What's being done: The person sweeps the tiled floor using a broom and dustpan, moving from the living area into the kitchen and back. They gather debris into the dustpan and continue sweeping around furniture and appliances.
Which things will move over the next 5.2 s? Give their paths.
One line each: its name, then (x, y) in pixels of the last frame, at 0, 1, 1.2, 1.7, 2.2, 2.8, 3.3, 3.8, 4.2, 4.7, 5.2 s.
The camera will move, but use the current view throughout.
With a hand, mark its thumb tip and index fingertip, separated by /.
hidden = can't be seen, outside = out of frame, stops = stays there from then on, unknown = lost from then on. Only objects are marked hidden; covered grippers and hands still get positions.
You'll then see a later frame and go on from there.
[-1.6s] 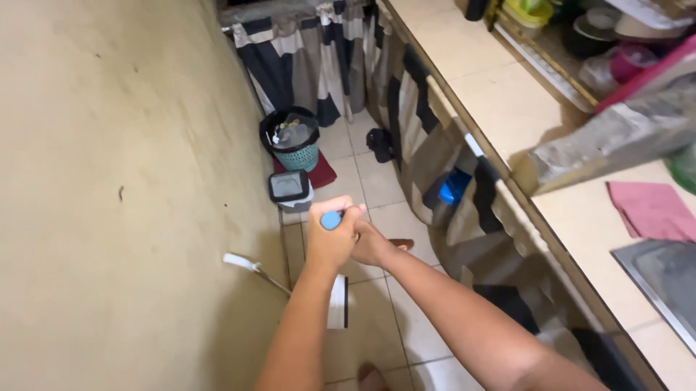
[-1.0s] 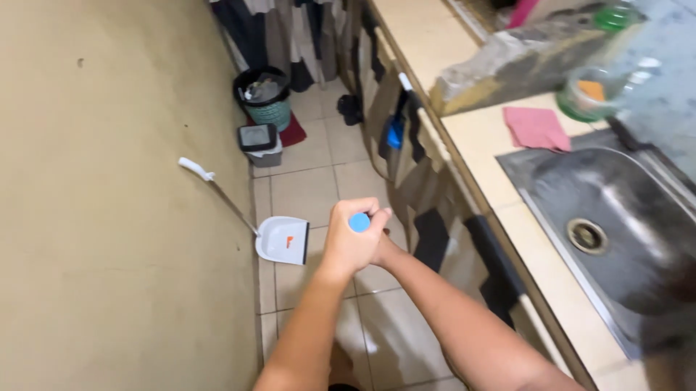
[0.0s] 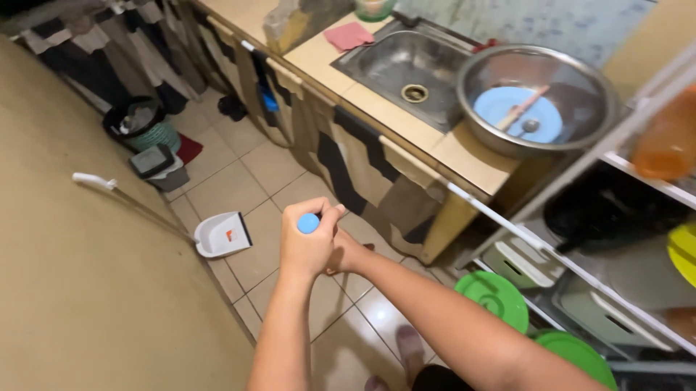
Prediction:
broom with blue-tipped white handle and orange head: (326, 239) outside outside outside outside outside hidden hidden hidden hidden hidden
left hand: (341, 206)/(330, 228) outside outside outside outside unknown
right hand: (313, 260)/(313, 246) outside/(503, 388) outside outside outside outside outside unknown

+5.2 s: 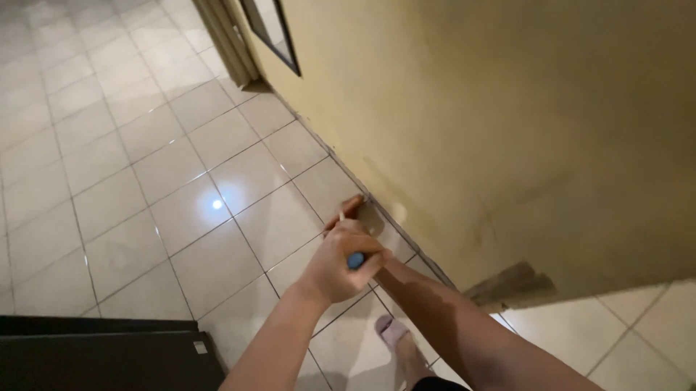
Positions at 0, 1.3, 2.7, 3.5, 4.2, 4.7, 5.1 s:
broom with blue-tipped white handle and orange head: (349, 239) (236, 113) (187, 60) (197, 51) (111, 88) (1, 139) outside
left hand: (386, 256)/(378, 261) (185, 29)/(182, 56) (189, 21)/(186, 29) (208, 18)/(205, 24) (78, 19)/(79, 36) outside outside
right hand: (323, 245)/(322, 241) (243, 146)/(240, 137) (183, 88)/(179, 91) (199, 80)/(201, 86) (125, 136)/(124, 139) (35, 183)/(44, 184) outside

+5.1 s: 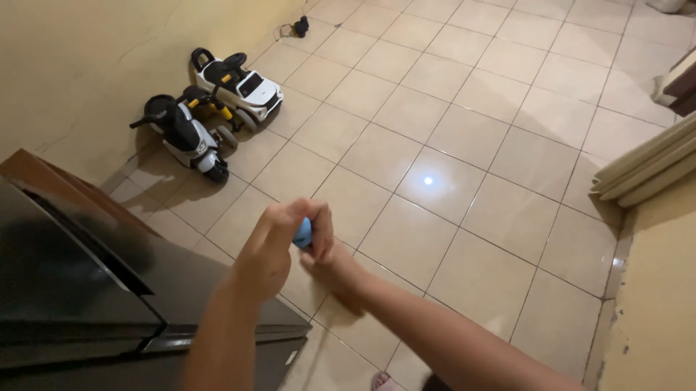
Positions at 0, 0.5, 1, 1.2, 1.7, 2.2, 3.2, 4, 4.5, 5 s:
broom with blue-tipped white handle and orange head: (318, 252) (309, 203) (288, 146) (313, 145) (233, 103) (210, 114) (180, 108) (199, 62) (163, 10) outside
left hand: (294, 199)/(313, 252) (248, 170)/(259, 203) (282, 108)/(283, 124) (279, 127)/(288, 134) (222, 51)/(221, 59) (169, 82)/(176, 85) (122, 80)/(132, 92) (159, 33)/(163, 42) outside outside
right hand: (304, 256)/(304, 242) (301, 218)/(303, 217) (277, 171)/(275, 173) (310, 170)/(313, 172) (222, 140)/(220, 140) (216, 139)/(223, 143) (195, 134)/(200, 135) (209, 92)/(213, 91) (171, 44)/(174, 45) (188, 22)/(189, 22)

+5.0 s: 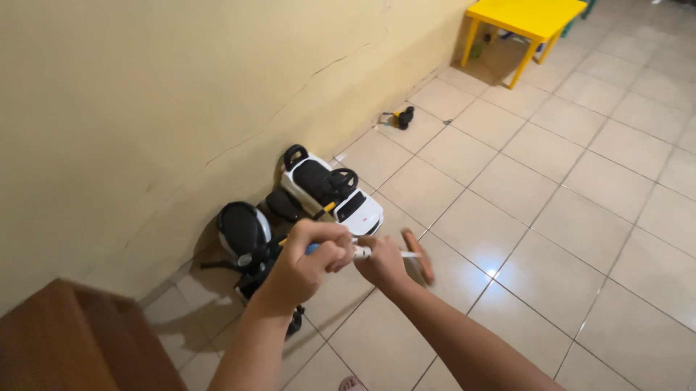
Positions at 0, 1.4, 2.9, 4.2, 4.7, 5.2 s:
broom with blue-tipped white handle and orange head: (365, 253) (448, 143) (364, 40) (389, 54) (384, 8) (430, 12)
left hand: (338, 252)/(327, 264) (453, 103)/(447, 110) outside (377, 9)/(371, 16) outside outside
right hand: (355, 254)/(356, 250) (428, 159)/(429, 162) (355, 68)/(359, 72) (381, 83)/(383, 86) (376, 39)/(376, 36) (417, 40)/(420, 43)

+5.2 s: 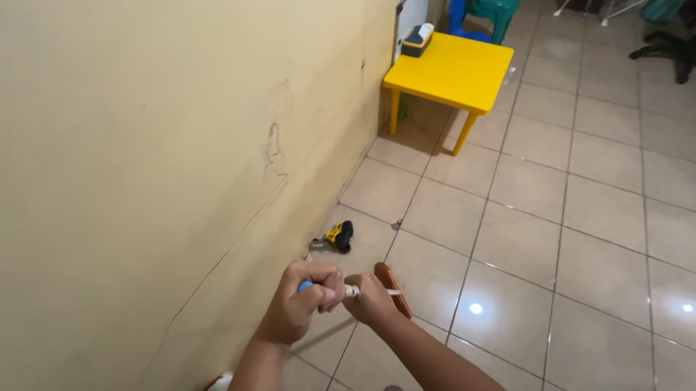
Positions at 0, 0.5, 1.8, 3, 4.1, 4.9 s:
broom with blue-tipped white handle and orange head: (353, 291) (393, 225) (397, 157) (371, 82) (421, 32) outside
left hand: (325, 295)/(314, 304) (427, 211)/(414, 211) (374, 117)/(366, 124) (352, 35)/(345, 43) (436, 6)/(429, 14) outside
right hand: (341, 295)/(346, 297) (364, 223)/(360, 225) (390, 173)/(393, 177) (366, 103)/(368, 107) (405, 53)/(407, 56) outside/(435, 2)

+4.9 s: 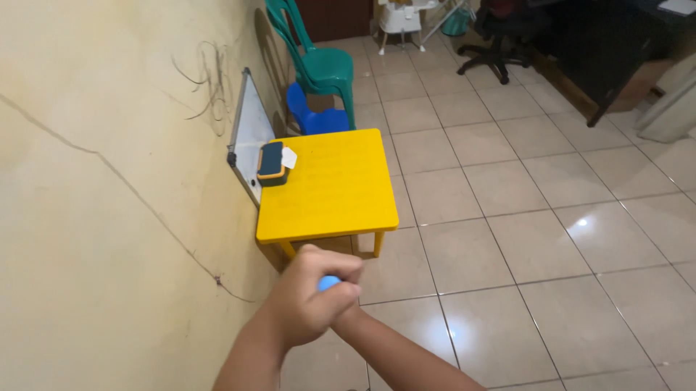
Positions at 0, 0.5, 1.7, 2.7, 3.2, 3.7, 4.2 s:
broom with blue-tipped white handle and orange head: (332, 289) (366, 252) (402, 210) (522, 163) (497, 85) (475, 99) (458, 43)
left hand: (349, 295)/(332, 295) (331, 229)/(324, 236) (388, 194)/(378, 200) (525, 137)/(510, 141) (533, 49)/(517, 54) (468, 59)/(458, 66) (483, 5)/(473, 9)
right hand: (299, 272)/(290, 279) (356, 260)/(365, 266) (388, 224)/(392, 226) (499, 179)/(498, 181) (466, 104)/(467, 106) (460, 118)/(462, 125) (433, 63)/(440, 60)

